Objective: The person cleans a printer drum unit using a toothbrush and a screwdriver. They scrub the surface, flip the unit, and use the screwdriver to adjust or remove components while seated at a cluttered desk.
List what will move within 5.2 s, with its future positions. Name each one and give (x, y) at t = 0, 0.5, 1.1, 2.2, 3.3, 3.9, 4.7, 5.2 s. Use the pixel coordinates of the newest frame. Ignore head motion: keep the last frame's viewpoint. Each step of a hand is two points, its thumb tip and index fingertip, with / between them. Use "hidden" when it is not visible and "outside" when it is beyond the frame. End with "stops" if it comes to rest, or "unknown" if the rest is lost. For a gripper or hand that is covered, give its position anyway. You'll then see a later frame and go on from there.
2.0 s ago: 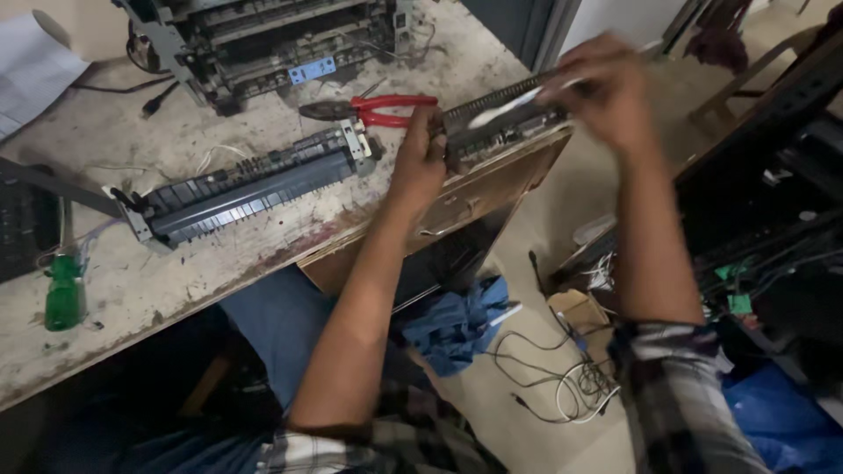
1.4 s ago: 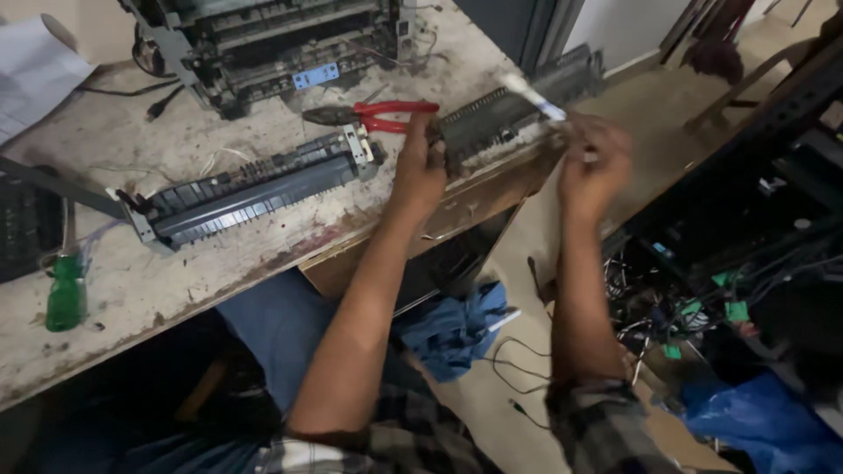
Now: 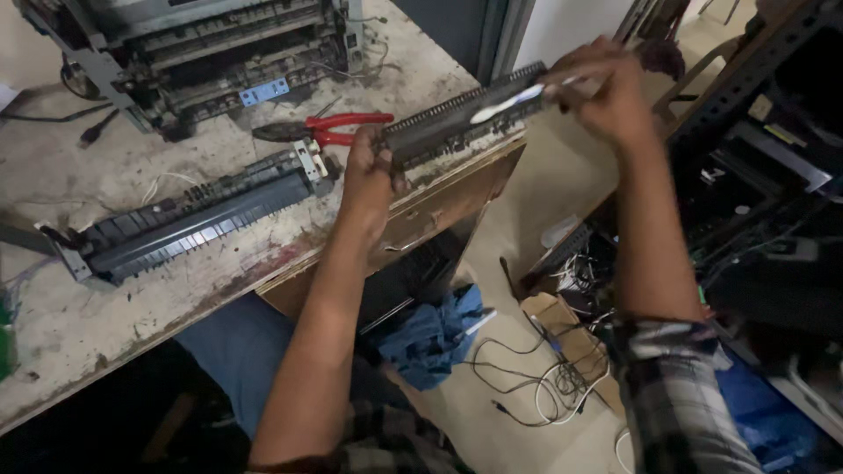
white and blue toothbrush: (532, 93) (516, 87) (414, 177) (433, 193) (472, 131) (487, 134) (498, 139) (543, 113)
black plastic cover with yellow label: (472, 117) (450, 101) (396, 106) (395, 89) (431, 75) (464, 117) stops
left hand: (387, 151)/(390, 125) (385, 142)/(385, 120) (358, 135)/(373, 118) (372, 144)/(369, 123) (378, 145)/(382, 135) (406, 130)/(399, 132) (404, 135)/(399, 136) (400, 129)/(397, 125)
right hand: (562, 91)/(561, 75) (537, 89)/(537, 76) (442, 199)/(433, 181) (469, 222)/(461, 203) (517, 135)/(513, 126) (500, 127)/(504, 115) (520, 136)/(527, 119) (575, 112)/(576, 99)

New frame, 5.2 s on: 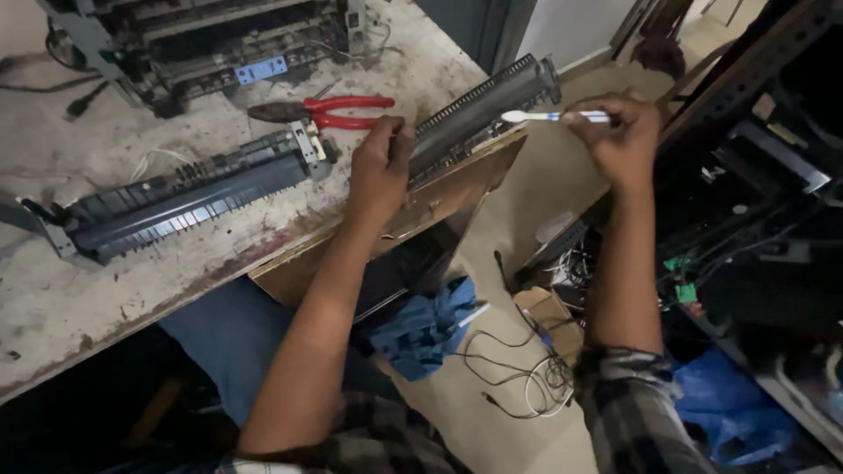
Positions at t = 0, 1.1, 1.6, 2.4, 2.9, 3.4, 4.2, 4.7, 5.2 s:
white and blue toothbrush: (556, 117) (619, 72) (577, 97) (542, 130) (592, 135) (543, 144) (579, 89) (504, 117) (522, 93)
black plastic cover with yellow label: (478, 115) (484, 109) (473, 108) (474, 106) (477, 103) (479, 122) (461, 113) (449, 105) (409, 111)
left hand: (410, 126)/(407, 121) (411, 125)/(410, 119) (405, 125)/(405, 120) (404, 128)/(405, 127) (404, 125)/(406, 123) (405, 131)/(410, 116) (346, 112)/(417, 132) (417, 140)/(415, 162) (383, 157)/(366, 134)
right hand: (589, 118)/(591, 105) (622, 83)/(628, 82) (596, 103)/(603, 107) (568, 139)/(573, 138) (590, 151)/(593, 147) (532, 161)/(560, 136) (536, 80)/(547, 104) (519, 133)/(523, 131) (523, 123)/(531, 109)

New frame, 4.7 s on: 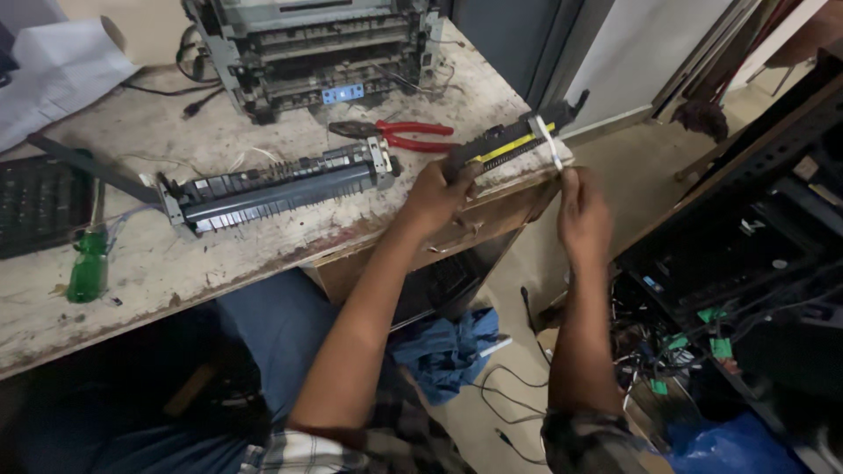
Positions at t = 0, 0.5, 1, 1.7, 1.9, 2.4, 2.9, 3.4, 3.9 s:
white and blue toothbrush: (556, 158) (573, 139) (474, 148) (466, 161) stops
black plastic cover with yellow label: (510, 142) (479, 143) (314, 217) (282, 201) (286, 209) (285, 202) (279, 205) (285, 206) (286, 211)
left hand: (478, 169)/(472, 188) (452, 179)/(437, 159) (236, 228)/(255, 236) (164, 239)/(146, 209) (170, 238)/(158, 218) (169, 212)/(162, 196) (166, 213)/(157, 198) (172, 211)/(165, 190) (171, 219)/(165, 195)
right hand: (570, 172)/(572, 172) (572, 165)/(581, 154) (449, 138)/(436, 127) (391, 172)/(393, 178) (391, 178)/(391, 181) (390, 178)/(392, 181) (380, 176)/(381, 168) (371, 173)/(364, 147) (378, 170)/(368, 151)

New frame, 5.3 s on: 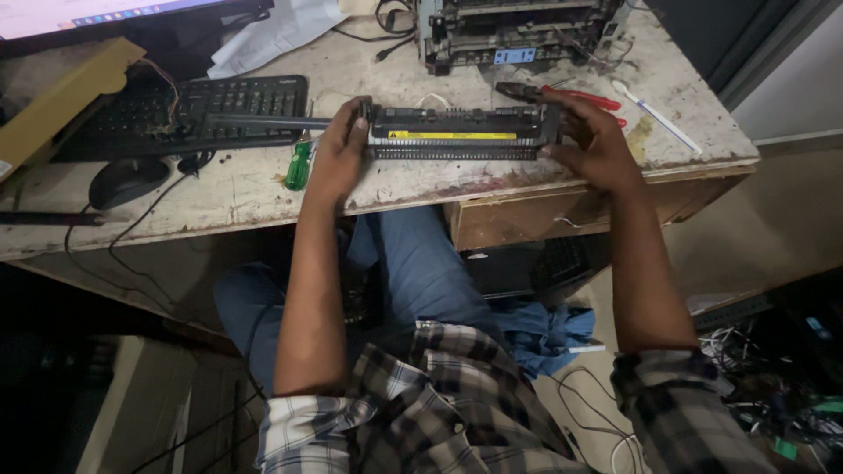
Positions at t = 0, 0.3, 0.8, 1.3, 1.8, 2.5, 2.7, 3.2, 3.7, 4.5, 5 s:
left hand: (367, 118)/(368, 95) (369, 127)/(364, 93) (385, 130)/(352, 88) (513, 156)/(508, 108) (511, 156)/(504, 104) (505, 129)/(483, 109) (491, 114)/(474, 109) (363, 110)/(336, 79) (366, 119)/(359, 80) (361, 150)/(356, 100) (365, 154)/(356, 107)
right hand: (544, 156)/(546, 93) (542, 147)/(551, 90) (554, 137)/(553, 96) (554, 139)/(550, 98) (545, 156)/(542, 111) (542, 148)/(549, 94) (541, 149)/(547, 90) (540, 155)/(543, 99) (536, 147)/(546, 86) (540, 167)/(545, 124) (541, 156)/(549, 114)

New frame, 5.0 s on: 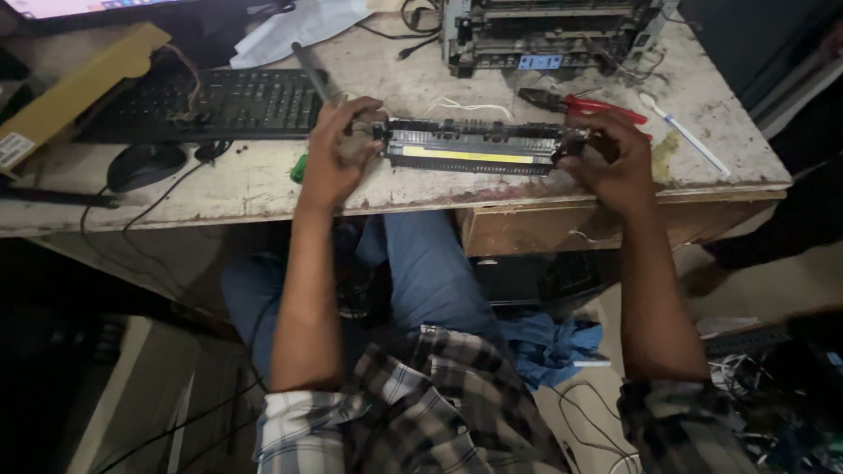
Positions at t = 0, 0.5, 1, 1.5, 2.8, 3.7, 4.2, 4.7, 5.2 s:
black plastic cover with yellow label: (470, 155) (473, 138) (456, 142) (438, 140) (456, 147) stops
black printer roller unit with wires: (472, 134) (473, 122) (457, 125) (439, 124) (458, 130) stops
green-handled screwdriver: (302, 163) (302, 163) (302, 163) (302, 163) (611, 55) (594, 75) (576, 79) stops
left hand: (381, 150)/(375, 102) (382, 120)/(383, 96) (361, 124)/(360, 97) (356, 118)/(354, 87) (231, 146)/(230, 137) (490, 115)/(481, 106) (488, 124)/(481, 114) (488, 122)/(481, 116) (495, 128)/(480, 122)
right hand: (560, 164)/(572, 121) (564, 126)/(562, 103) (635, 111)/(636, 109) (477, 152)/(483, 155) (643, 45)/(676, 19) (628, 57)/(659, 26) (608, 61)/(640, 25) (600, 67)/(633, 31) (596, 67)/(637, 29)

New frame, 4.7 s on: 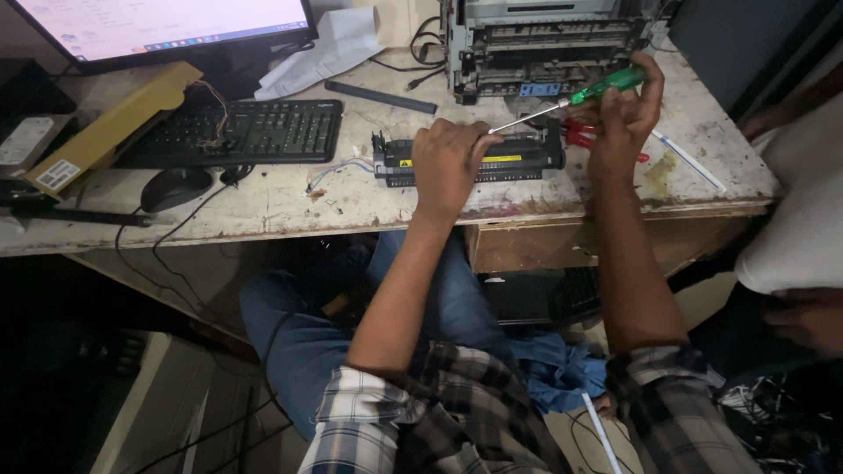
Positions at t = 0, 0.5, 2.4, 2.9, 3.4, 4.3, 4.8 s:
green-handled screwdriver: (580, 96) (580, 98) hidden hidden (560, 73) stops
left hand: (497, 137)/(490, 132) (504, 143)/(489, 137) (526, 174)/(512, 147) (528, 179)/(512, 147) (529, 171)/(510, 145) (526, 145)/(516, 143) (523, 147)/(515, 142)

